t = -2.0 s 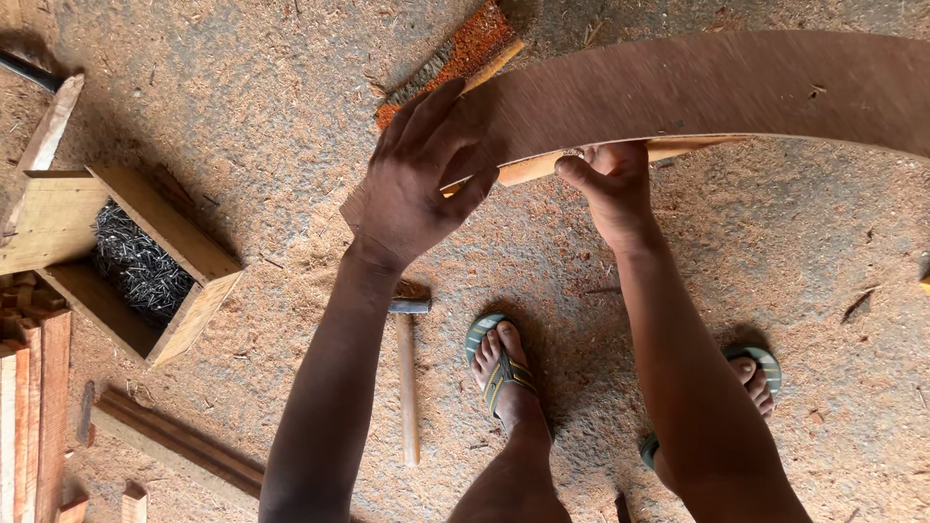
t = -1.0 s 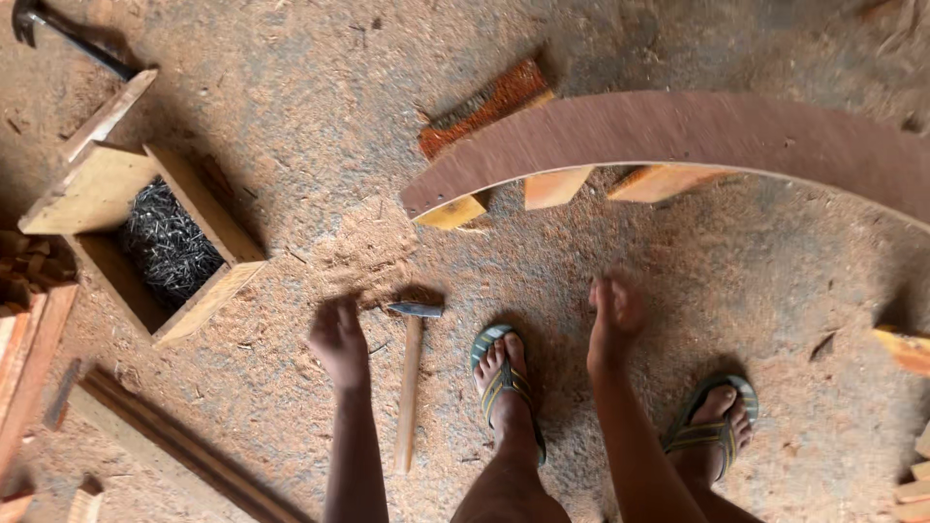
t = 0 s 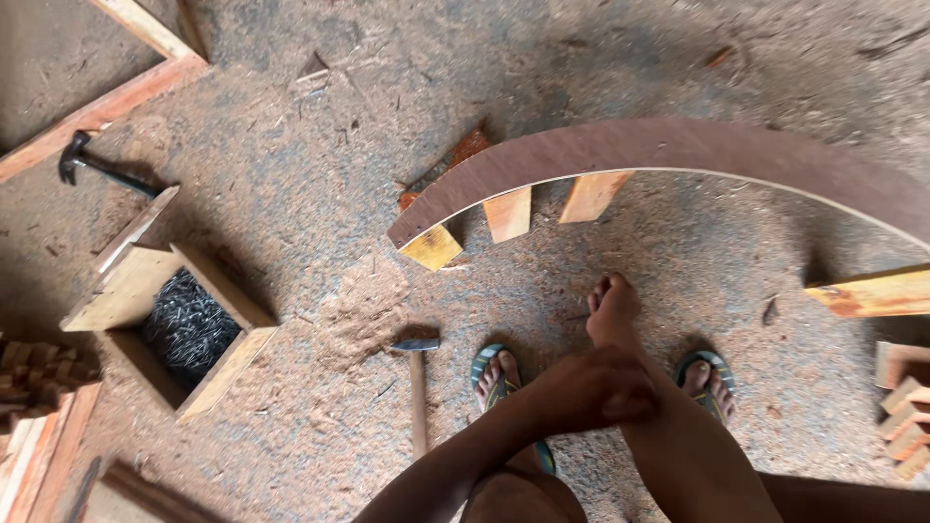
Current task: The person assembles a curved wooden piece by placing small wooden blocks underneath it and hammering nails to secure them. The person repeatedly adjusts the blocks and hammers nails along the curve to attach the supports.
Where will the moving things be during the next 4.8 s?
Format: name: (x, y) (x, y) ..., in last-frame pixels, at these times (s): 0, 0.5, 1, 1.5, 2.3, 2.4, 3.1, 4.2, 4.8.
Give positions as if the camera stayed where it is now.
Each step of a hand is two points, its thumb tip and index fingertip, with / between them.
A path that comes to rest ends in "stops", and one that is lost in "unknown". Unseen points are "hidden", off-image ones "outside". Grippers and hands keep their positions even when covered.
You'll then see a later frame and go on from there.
curved plywood piece with nailed supports: (683, 145) (683, 145) (683, 145) (683, 145) (683, 145) (683, 145) (683, 145) (744, 161) (729, 168)
wooden block with bark edge: (448, 164) (448, 164) (465, 196) (416, 147) (659, 265) (656, 257) (708, 233) (692, 231) (694, 235)
left hand: (646, 420)/(651, 410) (396, 209)/(407, 205) (440, 246)/(429, 192) (386, 180)/(379, 169) (668, 271)/(646, 250) (678, 270)/(659, 244) (696, 225)/(688, 207) (664, 190)/(673, 135) (667, 206)/(684, 149)
right hand: (611, 263)/(609, 272) (618, 248)/(619, 243) (624, 269)/(624, 275) (622, 260)/(631, 251) (636, 300)/(688, 267) (645, 292)/(688, 259) (719, 229)/(714, 214) (732, 225)/(727, 212) (739, 226)/(732, 215)

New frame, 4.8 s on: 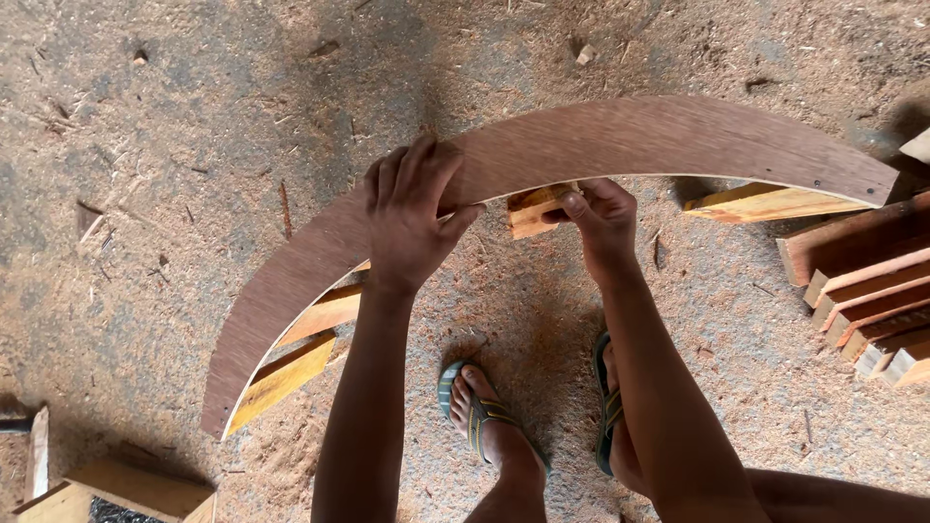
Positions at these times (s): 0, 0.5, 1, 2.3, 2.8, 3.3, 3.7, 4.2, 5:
curved plywood piece with nailed supports: (509, 157) (513, 157) (509, 155) (509, 153) (475, 148) (475, 148) (475, 148) (475, 148) (505, 145)
left hand: (482, 213)/(455, 156) (486, 212)/(458, 158) (480, 212)/(454, 159) (476, 211)/(451, 155) (298, 225)/(279, 203) (413, 427)/(403, 407) (488, 488)/(492, 468) (465, 417)/(461, 398) (475, 219)/(441, 147)
right hand: (569, 193)/(560, 179) (572, 183)/(567, 180) (563, 181)/(556, 174) (558, 178)/(554, 173) (578, 168)/(575, 170) (578, 153)/(577, 151) (570, 156)/(573, 135) (565, 161)/(563, 135) (556, 168)/(549, 162)

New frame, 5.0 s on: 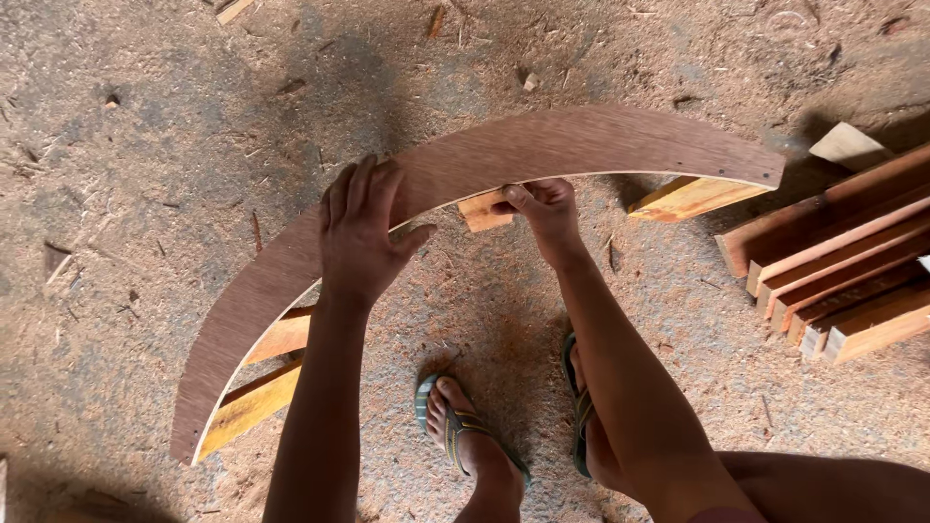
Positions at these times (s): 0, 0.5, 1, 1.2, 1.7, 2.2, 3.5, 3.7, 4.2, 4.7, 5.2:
curved plywood piece with nailed supports: (458, 166) (450, 169) (453, 168) (450, 168) (472, 161) (454, 162) (442, 161) (444, 161) (443, 164) (434, 171) (398, 217)
wooden block with bark edge: (485, 209) (490, 211) (517, 202) (516, 204) (508, 204) (506, 203) (505, 306) stops
left hand: (434, 234)/(397, 169) (424, 231)/(395, 174) (426, 228)/(397, 175) (423, 228)/(396, 175) (272, 218)/(257, 195) (330, 287)/(272, 251) (328, 281)/(276, 245) (328, 280)/(278, 246) (331, 277)/(284, 244) (321, 309)/(293, 298) (354, 313)/(333, 297)
right hand: (506, 183)/(499, 179) (515, 183)/(509, 178) (547, 175)/(543, 168) (549, 174)/(545, 167) (561, 169)/(559, 167) (570, 163)/(570, 161) (501, 215)/(508, 201) (448, 235)/(447, 227) (422, 229)/(355, 165) (432, 223)/(354, 172) (401, 250)/(342, 209)

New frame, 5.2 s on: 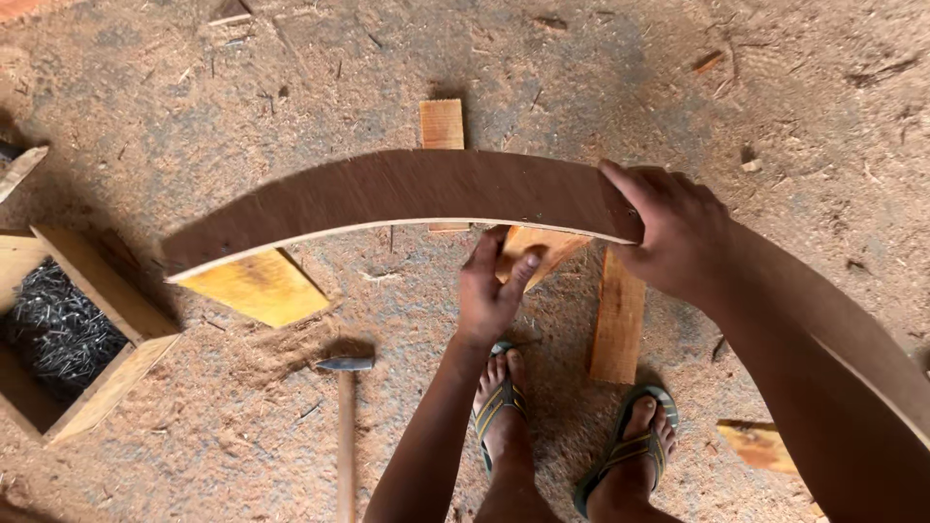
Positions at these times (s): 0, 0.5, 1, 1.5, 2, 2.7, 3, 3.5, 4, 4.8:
curved plywood piece with nailed supports: (567, 196) (547, 209) (526, 224) (487, 217) (508, 228) (551, 312) (541, 316) outside (717, 180) (554, 245)
left hand: (535, 254)/(514, 227) (528, 259)/(495, 233) (515, 274)/(485, 250) (550, 294)/(506, 257) (586, 357)/(566, 272) (551, 372)/(551, 297) (540, 370)/(541, 298) unknown
right hand: (614, 231)/(607, 164) (596, 257)/(590, 179) (576, 269)/(574, 191) (541, 347)/(560, 163) (557, 349)/(586, 193) (636, 452)/(664, 310) (630, 461)/(660, 323) unknown

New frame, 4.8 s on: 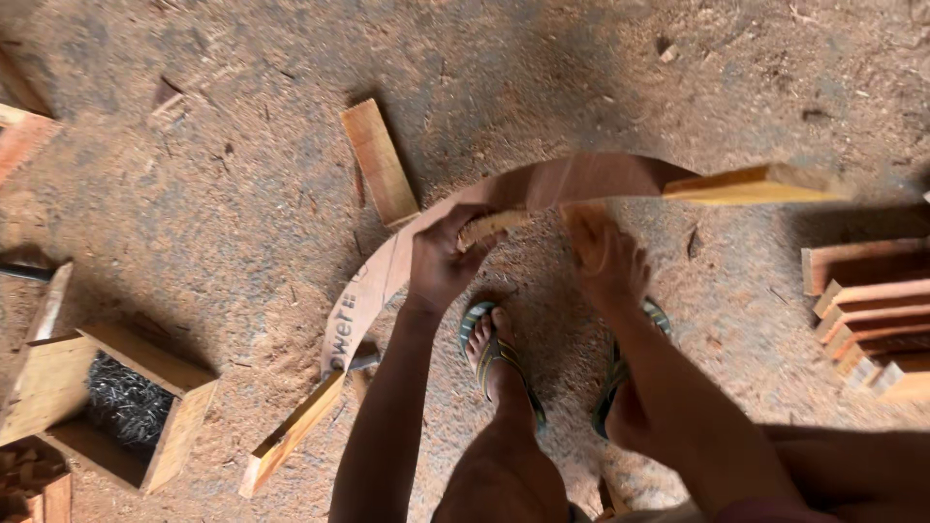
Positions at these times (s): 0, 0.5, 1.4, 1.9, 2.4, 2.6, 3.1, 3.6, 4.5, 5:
curved plywood piece with nailed supports: (494, 196) (528, 197) outside (473, 50) (561, 172) (568, 178) (570, 175) (562, 176) (572, 171) (565, 175)
wooden block with bark edge: (586, 232) (741, 269) (749, 313) stops
hammer with wooden handle: (362, 363) (362, 363) (362, 363) (362, 363) (362, 363) (370, 407) (377, 385) (466, 264) (483, 232) (489, 235)
left hand: (501, 233)/(489, 212) (528, 225)/(510, 206) (149, 97)/outside (335, 181)/(394, 132) (400, 383)/(373, 373) (396, 419)/(357, 415) (405, 422)/(376, 414) (454, 307)/(435, 271) (462, 280)/(450, 242) (466, 281)/(450, 243)
right hand: (568, 261)/(611, 208) (710, 283)/(775, 254) (681, 36)/outside (599, 178)/outside (607, 216)/(600, 129) (608, 223)/(608, 142) (598, 223)/(604, 146) (594, 216)/(602, 143) (596, 211)/(604, 147) (594, 211)/(600, 141)

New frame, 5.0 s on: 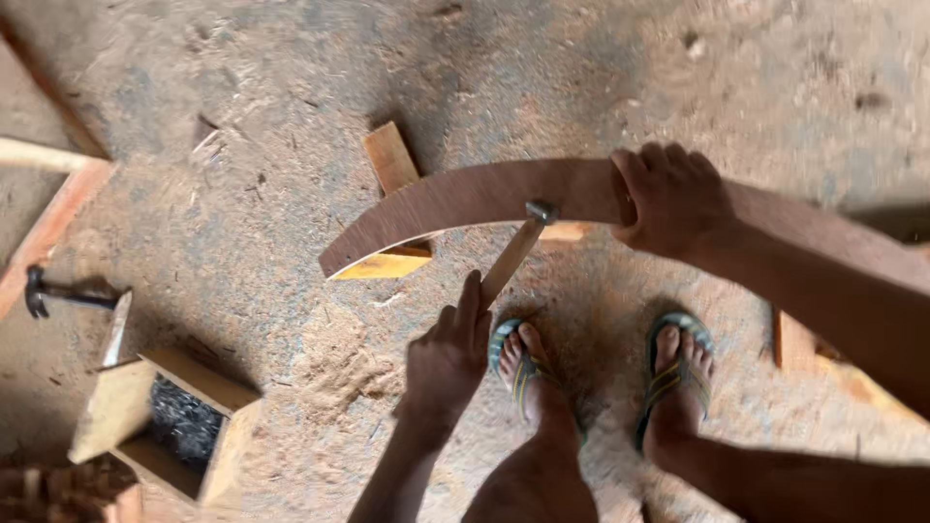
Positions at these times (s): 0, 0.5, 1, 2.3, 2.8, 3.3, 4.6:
curved plywood piece with nailed supports: (589, 190) (583, 192) (581, 192) (577, 195) (581, 137) (476, 30) (474, 94)
hammer with wooden handle: (510, 259) (505, 258) (506, 259) (477, 279) (438, 380) outside outside
left hand: (488, 307)/(470, 270) (485, 307)/(465, 266) (478, 316)/(468, 283) (466, 340)/(449, 313) (441, 397)/(419, 378) (433, 246)/(311, 189) (472, 307)/(393, 282)
right hand: (621, 226)/(624, 153) (621, 230)/(620, 153) (623, 234)/(621, 161) (611, 234)/(616, 161) (618, 182)/(619, 79) (602, 192)/(607, 18) (648, 252)/(628, 80)

